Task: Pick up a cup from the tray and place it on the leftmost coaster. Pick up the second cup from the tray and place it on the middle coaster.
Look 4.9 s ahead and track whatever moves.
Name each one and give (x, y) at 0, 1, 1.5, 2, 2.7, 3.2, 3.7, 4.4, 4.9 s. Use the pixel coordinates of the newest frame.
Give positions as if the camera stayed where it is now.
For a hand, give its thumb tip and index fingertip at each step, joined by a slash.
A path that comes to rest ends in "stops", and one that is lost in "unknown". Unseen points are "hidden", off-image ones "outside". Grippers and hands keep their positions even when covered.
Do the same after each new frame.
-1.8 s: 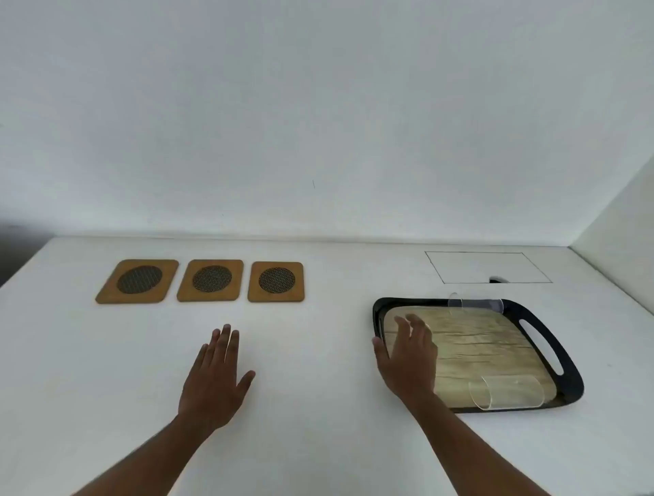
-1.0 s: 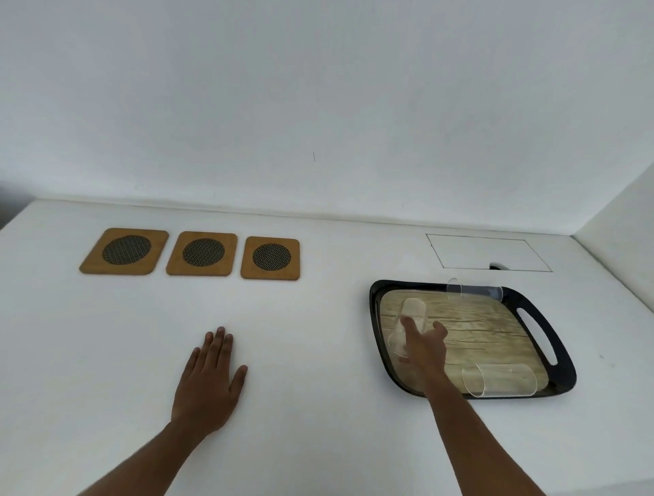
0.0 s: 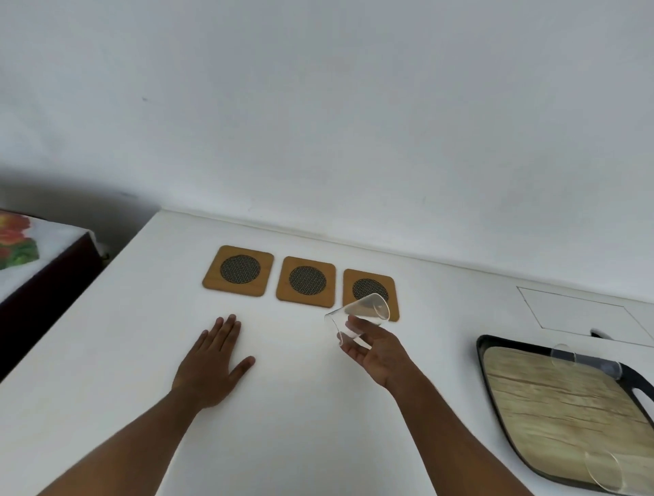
clear drinking glass: (359, 316) (255, 250) (248, 252) (247, 252) (241, 253) stops
clear drinking glass: (623, 473) (623, 473) (623, 473) (623, 473) (623, 473) (623, 473) (623, 473) (605, 437) (582, 416)
left hand: (250, 356)/(234, 318) (249, 351)/(232, 315) (249, 350)/(232, 314) (250, 350)/(233, 315) (250, 352)/(234, 318) (319, 376)/(301, 337) (428, 415)/(404, 372) stops
right hand: (346, 324)/(350, 323) (235, 267)/(259, 245) (231, 270)/(253, 245) (230, 270)/(252, 247) (268, 297)/(295, 274) (372, 344)/(395, 326) (548, 412)/(571, 407) (575, 430)/(590, 425) (564, 426)/(605, 419)

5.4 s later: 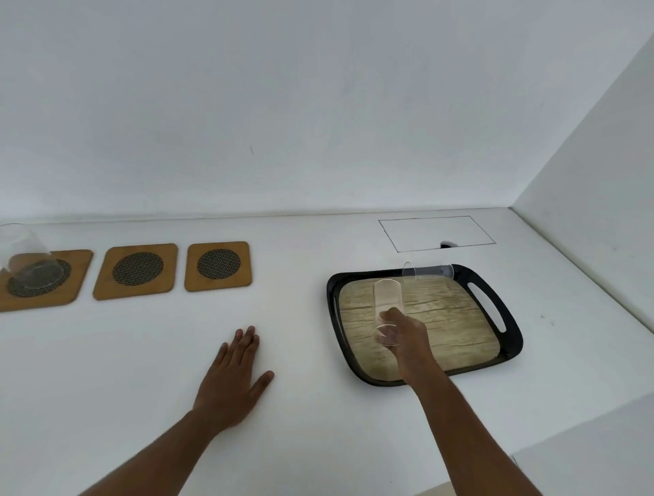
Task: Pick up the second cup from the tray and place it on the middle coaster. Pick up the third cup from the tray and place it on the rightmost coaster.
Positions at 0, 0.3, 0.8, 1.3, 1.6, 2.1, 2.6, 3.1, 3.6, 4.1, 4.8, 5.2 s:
clear drinking glass: (388, 310) (313, 309) (182, 297) (162, 281) (143, 257) (130, 248) stops
left hand: (270, 371)/(254, 334) (204, 375)/(195, 333) (56, 373)/(45, 338) (82, 372)/(69, 337) (83, 370)/(68, 335) (80, 368)/(64, 332) (80, 368)/(65, 332) (81, 367)/(66, 332) (81, 368)/(65, 332) (116, 370)/(106, 342) (282, 358)/(266, 329) (280, 360)/(267, 328)
right hand: (379, 317)/(380, 318) (305, 319)/(307, 317) (163, 307)/(183, 305) (135, 299)/(168, 282) (116, 283)/(157, 260) (118, 274)/(142, 254) (120, 277)/(145, 252) (123, 277)/(147, 251) (124, 275)/(166, 248) (202, 306)/(222, 287) (399, 289)/(406, 291) (419, 258)/(417, 284)

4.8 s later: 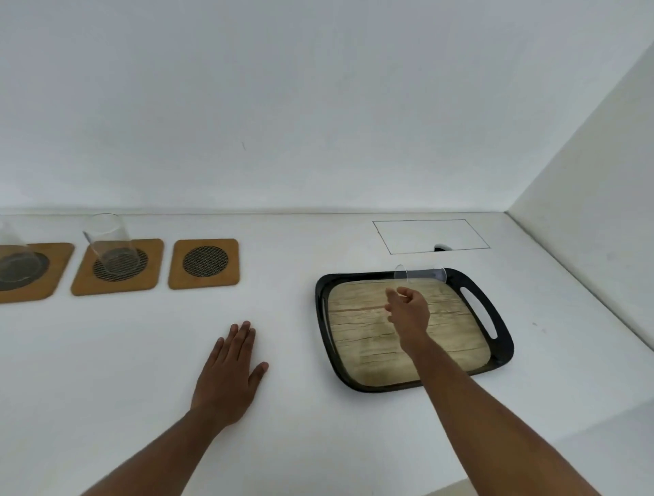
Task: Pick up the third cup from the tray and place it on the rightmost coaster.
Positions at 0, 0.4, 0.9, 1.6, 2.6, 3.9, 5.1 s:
clear drinking glass: (420, 276) (419, 276) (420, 277) (395, 283) (233, 266) (201, 240) (195, 240)
left hand: (263, 360)/(249, 329) (261, 362)/(249, 328) (261, 363)/(250, 329) (261, 362)/(248, 331) (149, 348)/(132, 317) (151, 345)/(133, 314) (147, 349)/(134, 319)
right hand: (388, 291)/(396, 294) (410, 260)/(407, 287) (405, 256)/(407, 287) (379, 273)/(370, 294) (201, 291)/(226, 287) (184, 260)/(211, 253) (182, 309)/(219, 278)

